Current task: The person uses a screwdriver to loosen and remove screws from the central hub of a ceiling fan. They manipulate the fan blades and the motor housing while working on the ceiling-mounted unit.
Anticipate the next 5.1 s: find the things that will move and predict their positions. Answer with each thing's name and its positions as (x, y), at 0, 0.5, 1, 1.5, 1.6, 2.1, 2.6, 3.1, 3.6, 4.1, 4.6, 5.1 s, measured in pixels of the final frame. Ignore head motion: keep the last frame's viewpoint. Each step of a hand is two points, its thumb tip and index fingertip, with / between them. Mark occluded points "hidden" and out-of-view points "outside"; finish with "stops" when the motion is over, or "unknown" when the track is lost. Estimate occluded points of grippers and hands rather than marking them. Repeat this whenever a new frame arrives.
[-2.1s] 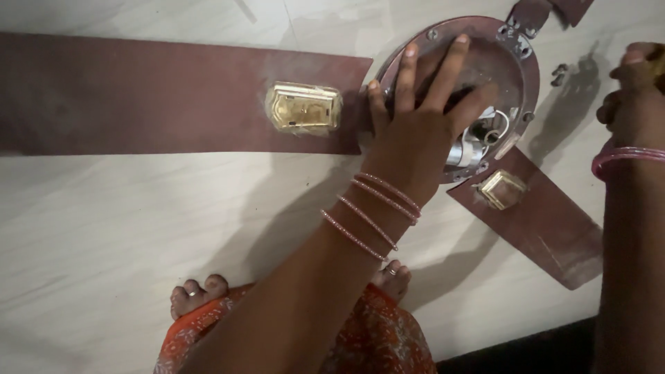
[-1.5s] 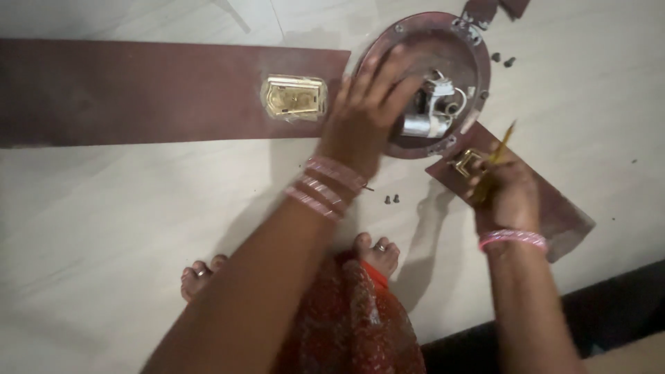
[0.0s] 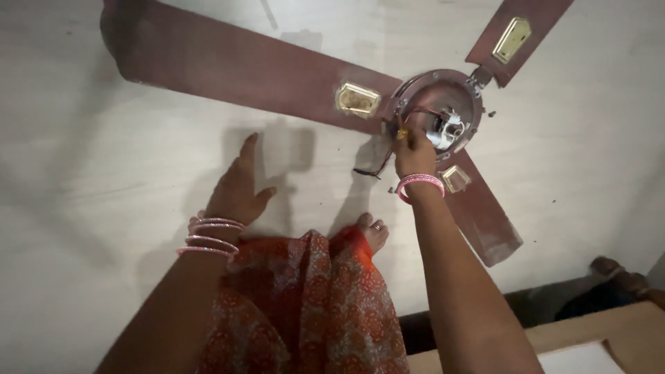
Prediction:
yellow-handled screwdriver: (401, 132) (403, 143) (407, 140) (403, 131) (412, 135) (412, 126) (416, 122) (411, 123) (406, 124) (401, 126) stops
left hand: (275, 191)/(250, 133) (274, 153)/(260, 92) (324, 161)/(325, 107) (326, 167)/(331, 116) (326, 164)/(332, 114) (349, 94)/(369, 70) (348, 91)/(367, 70) (347, 95)/(369, 71) (332, 118)/(352, 86) (332, 153)/(344, 101) stops
right hand: (400, 136)/(406, 124) (401, 146)/(399, 144) (409, 142)/(409, 143) (417, 135)/(405, 131) (420, 133)/(406, 128) (422, 130)/(408, 122) (416, 119)/(416, 129) (423, 127)/(422, 125) (412, 125)/(420, 132) (413, 126)/(407, 125) (403, 143)/(405, 138) (409, 126)/(400, 126)

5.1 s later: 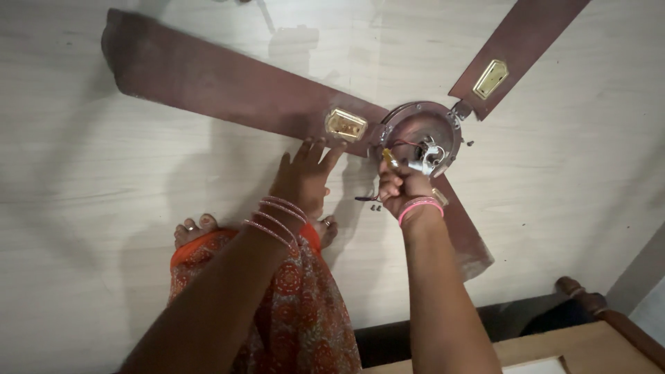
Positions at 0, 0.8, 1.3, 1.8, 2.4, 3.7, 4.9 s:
yellow-handled screwdriver: (389, 157) (338, 166) (345, 183) (377, 157) (395, 146) (394, 140) (401, 137)
left hand: (324, 192)/(339, 142) (331, 202)/(330, 150) (325, 188)/(318, 146) (337, 162)/(337, 115) (353, 148)/(355, 96) (338, 155)/(340, 106) (339, 165)/(346, 120)
right hand: (396, 162)/(387, 162) (353, 171)/(349, 173) (324, 184)/(331, 182) (370, 169)/(380, 158) (390, 151)/(389, 143) (395, 141)/(395, 136) (405, 131)/(405, 140)

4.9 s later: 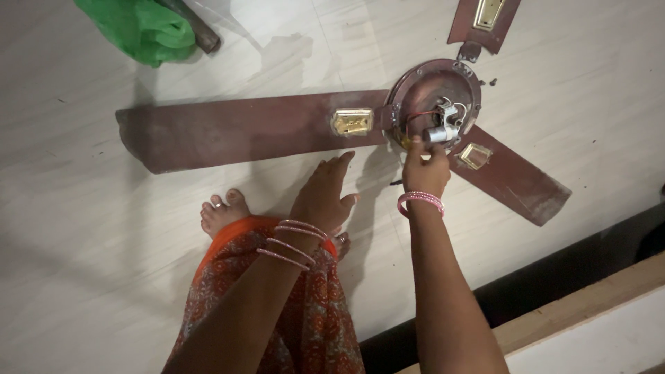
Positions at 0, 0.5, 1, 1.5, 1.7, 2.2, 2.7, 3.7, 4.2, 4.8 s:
yellow-handled screwdriver: (412, 145) (422, 147) (411, 145) (415, 150) (417, 148) (417, 150) (408, 147) (413, 145) (397, 136) (406, 138)
left hand: (357, 198)/(349, 153) (359, 198)/(349, 152) (359, 196)/(351, 151) (362, 198)/(354, 154) (361, 200)/(354, 156) (364, 201)/(356, 158) (365, 201)/(355, 159) (375, 191)/(361, 151) (378, 170)/(367, 130) (370, 168)/(368, 129)
right hand: (414, 138)/(418, 146) (416, 144)/(426, 140) (418, 154)/(414, 148) (420, 152)/(420, 149) (413, 156)/(414, 144) (418, 156)/(417, 141) (409, 152)/(412, 153) (406, 151)/(413, 143) (392, 137)/(400, 132) (400, 140)/(407, 135)

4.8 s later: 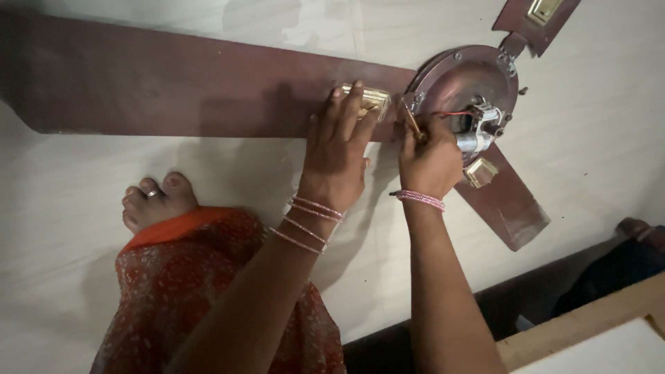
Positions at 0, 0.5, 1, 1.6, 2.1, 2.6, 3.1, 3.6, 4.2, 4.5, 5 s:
yellow-handled screwdriver: (416, 128) (419, 125) (421, 129) (420, 128) (413, 128) (418, 128) (416, 142) (432, 208) (397, 191) (424, 140) (427, 119)
left hand: (364, 158)/(375, 108) (357, 153)/(374, 108) (351, 153)/(372, 109) (352, 155)/(371, 109) (357, 157)/(372, 106) stops
right hand: (408, 129)/(418, 124) (410, 125)/(420, 126) (407, 126)/(418, 125) (408, 123)/(418, 123) (413, 132)/(419, 113) (408, 126)/(418, 123) (417, 146)/(418, 136) (416, 198)/(421, 196) (389, 193)/(393, 186) (419, 149)/(428, 137) (435, 128)/(428, 130)

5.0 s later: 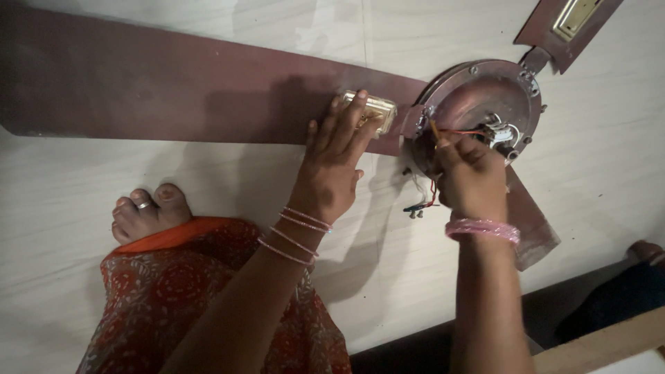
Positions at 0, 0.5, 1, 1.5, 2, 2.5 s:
yellow-handled screwdriver: (436, 133) (433, 121) (438, 134) (442, 147) (447, 161) (444, 155)
left hand: (361, 172)/(378, 114) (356, 170)/(373, 117) (344, 164)/(373, 126) (346, 160)/(363, 132) (342, 168)/(365, 131) (339, 171)/(362, 130)
right hand: (444, 143)/(436, 145) (437, 128)/(437, 123) (435, 144)/(440, 129) (445, 149)/(443, 146) (446, 150)/(450, 153) (439, 165)/(442, 146)

